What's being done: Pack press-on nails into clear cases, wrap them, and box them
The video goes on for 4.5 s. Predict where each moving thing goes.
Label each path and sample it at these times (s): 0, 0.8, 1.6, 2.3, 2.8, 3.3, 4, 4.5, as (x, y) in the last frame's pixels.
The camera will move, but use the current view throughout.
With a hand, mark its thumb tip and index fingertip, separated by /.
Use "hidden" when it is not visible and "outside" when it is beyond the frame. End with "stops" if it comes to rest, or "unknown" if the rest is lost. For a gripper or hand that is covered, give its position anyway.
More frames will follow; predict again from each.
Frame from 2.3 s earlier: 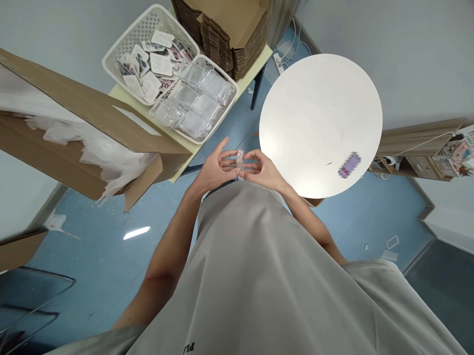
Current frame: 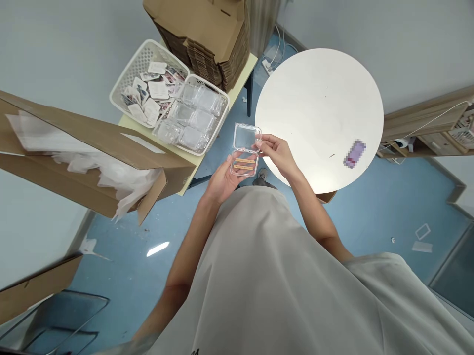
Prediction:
clear hinged plastic case: (245, 152) (283, 140) (288, 146) hidden hidden hidden (291, 142) (291, 142)
card of teal press-on nails: hidden hidden hidden hidden hidden (158, 94) (274, 130) (309, 144)
left hand: (234, 150)/(249, 149) (264, 144)/(263, 144) (232, 139)/(235, 139) (172, 123)/(180, 118) (107, 128)/(126, 121) (126, 125)/(142, 118) (269, 127)/(266, 135) (307, 146)/(301, 148)
right hand: (255, 141)/(252, 139) (285, 136)/(287, 145) (295, 144)/(295, 148) (148, 104)/(153, 102) (162, 114)/(165, 112) (162, 91)/(173, 99) (279, 142)/(276, 144) (322, 147)/(315, 149)

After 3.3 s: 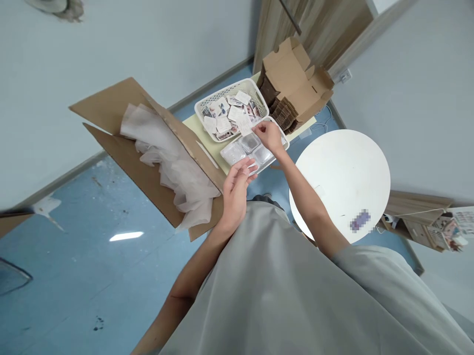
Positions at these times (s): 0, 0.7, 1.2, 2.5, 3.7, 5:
card of teal press-on nails: (245, 125) (326, 192) (347, 212) (344, 214) (342, 219) (340, 214)
left hand: (247, 165)/(252, 158) (328, 192)/(319, 193) (348, 214)/(338, 211) (344, 211)/(332, 203) (344, 212)/(332, 210) (341, 210)/(329, 206)
right hand: (251, 126)/(253, 132) (326, 202)/(319, 200) (358, 219)/(347, 215) (355, 225)/(340, 216) (356, 229)/(340, 221) (347, 223)/(342, 217)

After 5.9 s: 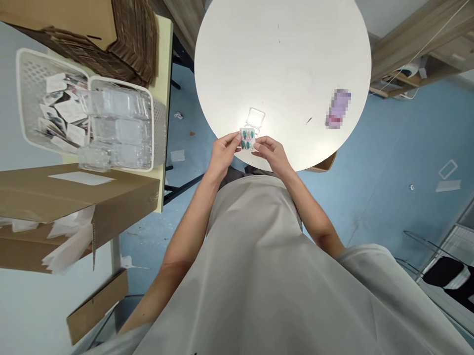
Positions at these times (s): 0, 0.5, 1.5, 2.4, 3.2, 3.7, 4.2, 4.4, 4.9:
clear hinged plastic case: (253, 123) (253, 123) (253, 128) (253, 142) (256, 136) (249, 127) (225, 88) (225, 87) (219, 83)
card of teal press-on nails: (248, 139) (252, 140) (251, 142) (252, 143) (255, 137) (249, 129) (227, 90) (227, 89) (222, 83)
left hand: (245, 133)/(244, 136) (241, 139)/(241, 133) (244, 132)/(244, 127) (245, 135)/(245, 131) (253, 140)/(249, 147) (246, 131)/(243, 142) (195, 138)/(204, 150) (185, 145)/(198, 157) (148, 135)/(169, 145)
right hand: (252, 142)/(255, 145) (257, 142)/(256, 145) (258, 131)/(257, 134) (258, 137)/(260, 136) (254, 142)/(261, 150) (248, 133)/(256, 142) (222, 92)/(229, 99) (227, 93)/(231, 97) (217, 91)/(224, 101)

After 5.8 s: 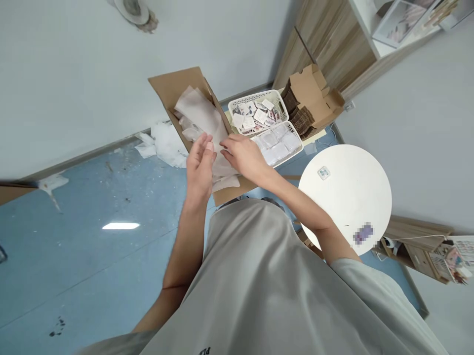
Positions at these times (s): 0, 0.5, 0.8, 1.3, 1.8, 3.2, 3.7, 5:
white foam wrapping sheet: hidden (215, 157) (211, 152) (281, 143) (354, 183) (325, 197) (325, 194) (328, 193)
left hand: (210, 139)/(211, 132) (186, 145)/(197, 139) (195, 145)/(196, 135) (268, 137)/(277, 136) (368, 175)/(356, 169) (333, 184)/(325, 183) (337, 175)/(329, 175) (319, 175)/(319, 165)
right hand: (221, 153)/(218, 151) (221, 167)/(221, 167) (221, 150)/(223, 154) (318, 176)/(312, 177) (353, 224)/(345, 226) (332, 201)/(332, 209) (350, 193)/(339, 198) (327, 211)/(326, 214)

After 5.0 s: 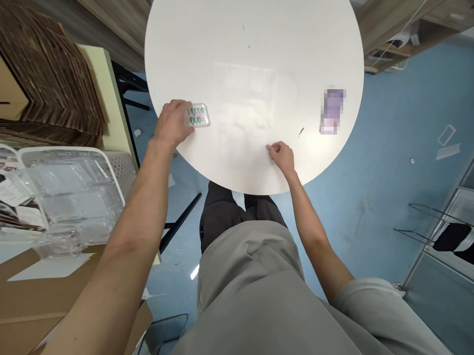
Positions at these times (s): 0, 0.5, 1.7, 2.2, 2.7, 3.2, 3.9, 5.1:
clear hinged plastic case: (197, 115) (230, 149) (236, 158) (236, 159) (236, 159) (240, 164) (239, 167) (237, 163)
card of teal press-on nails: (197, 115) (230, 149) hidden (236, 159) (236, 159) (240, 164) hidden hidden
white foam wrapping sheet: (245, 123) (246, 130) (234, 121) (234, 123) (233, 126) (239, 132) (240, 134) (238, 130)
left hand: (204, 123)/(190, 103) (232, 160)/(224, 138) (233, 154)/(230, 156) (228, 156)/(227, 156) (227, 161)/(223, 155) (231, 154)/(231, 168) (229, 160)/(228, 169) (228, 170)/(237, 155)
right hand: (267, 146)/(270, 150) (267, 163)/(268, 168) (231, 170)/(231, 172) (245, 157)/(248, 152) (239, 156)/(244, 156) (243, 160)/(246, 161) (237, 181)/(238, 157) (248, 167)/(240, 159)

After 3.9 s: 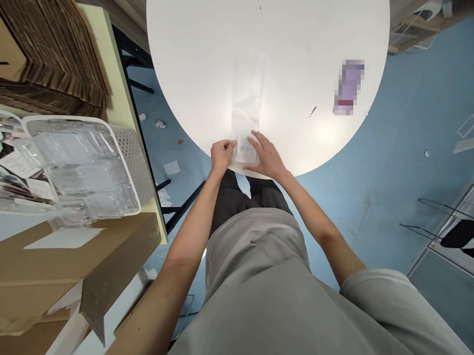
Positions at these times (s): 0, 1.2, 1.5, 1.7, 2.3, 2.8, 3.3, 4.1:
clear hinged plastic case: (245, 148) (244, 144) (245, 129) (244, 126) (246, 125) (248, 128) (247, 130) (247, 117)
white foam wrapping sheet: (247, 111) (245, 108) (246, 101) (245, 99) (247, 99) (246, 100) (245, 109) (247, 104)
left hand: (235, 141)/(234, 150) (234, 152)/(244, 136) (238, 133)/(236, 136) (235, 123)/(231, 136) (236, 120)/(235, 125) (245, 140)/(253, 120) (242, 132)/(244, 127) (253, 114)/(251, 102)
right hand: (243, 162)/(245, 138) (254, 148)/(247, 140) (249, 132)/(251, 136) (249, 125)/(252, 132) (245, 125)/(244, 121) (246, 137)/(244, 121) (249, 132)/(249, 128) (251, 118)/(245, 107)

